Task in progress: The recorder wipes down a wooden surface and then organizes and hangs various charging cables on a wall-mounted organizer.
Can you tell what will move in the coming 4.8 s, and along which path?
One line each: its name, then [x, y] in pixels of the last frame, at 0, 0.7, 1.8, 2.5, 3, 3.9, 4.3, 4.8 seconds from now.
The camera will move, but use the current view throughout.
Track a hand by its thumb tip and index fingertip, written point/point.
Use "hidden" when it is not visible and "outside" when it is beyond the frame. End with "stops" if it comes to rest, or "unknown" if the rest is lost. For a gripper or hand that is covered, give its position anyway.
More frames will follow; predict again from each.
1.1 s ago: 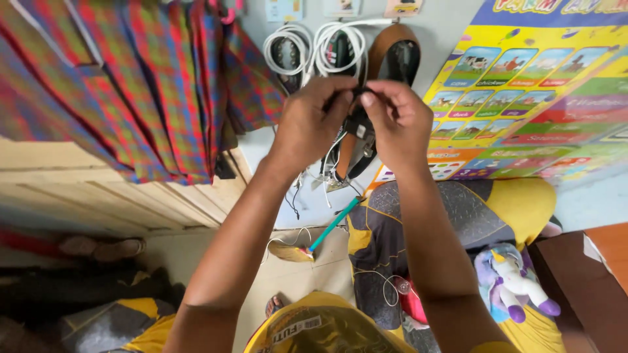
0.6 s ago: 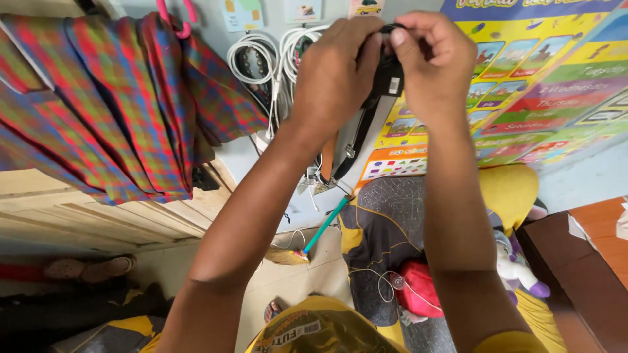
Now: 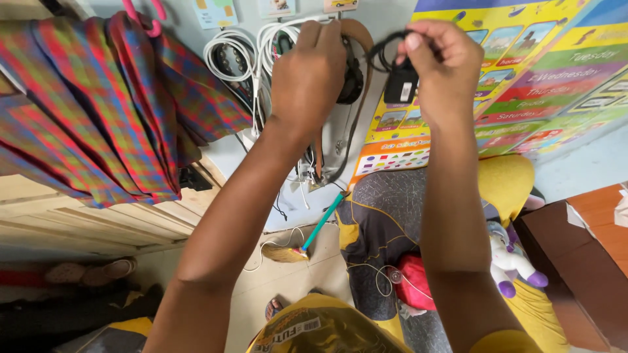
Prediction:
black charger with coiled cable: [398, 78] [326, 44] [367, 61] stops
brown and black leather belt: [357, 31] [345, 72] [343, 25] [347, 24] [352, 17] [357, 26] [349, 21] [344, 25]
left hand: [333, 49]/[335, 37] [335, 77]/[332, 67] [330, 41]/[326, 36] [325, 44]/[331, 12] [327, 37]/[336, 11] [336, 38]/[343, 22] [321, 38]/[331, 12] [324, 43]/[325, 22]
right hand: [409, 39]/[410, 28] [345, 24]/[351, 17] [356, 30]/[353, 18] [364, 40]/[357, 20] [368, 36]/[371, 16] [364, 43]/[372, 23] [372, 31]/[367, 15] [370, 48]/[363, 30]

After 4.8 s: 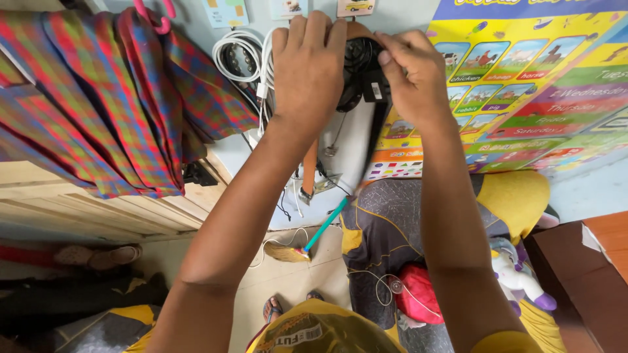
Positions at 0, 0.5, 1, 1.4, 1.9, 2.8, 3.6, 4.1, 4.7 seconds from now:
left hand: [335, 48]/[337, 26] [343, 53]/[347, 20] [343, 104]/[343, 71] [263, 216]/[264, 206] outside outside outside outside unknown
right hand: [383, 55]/[377, 37] [385, 52]/[384, 30] [379, 99]/[378, 89] [278, 214]/[271, 211] outside outside outside outside unknown

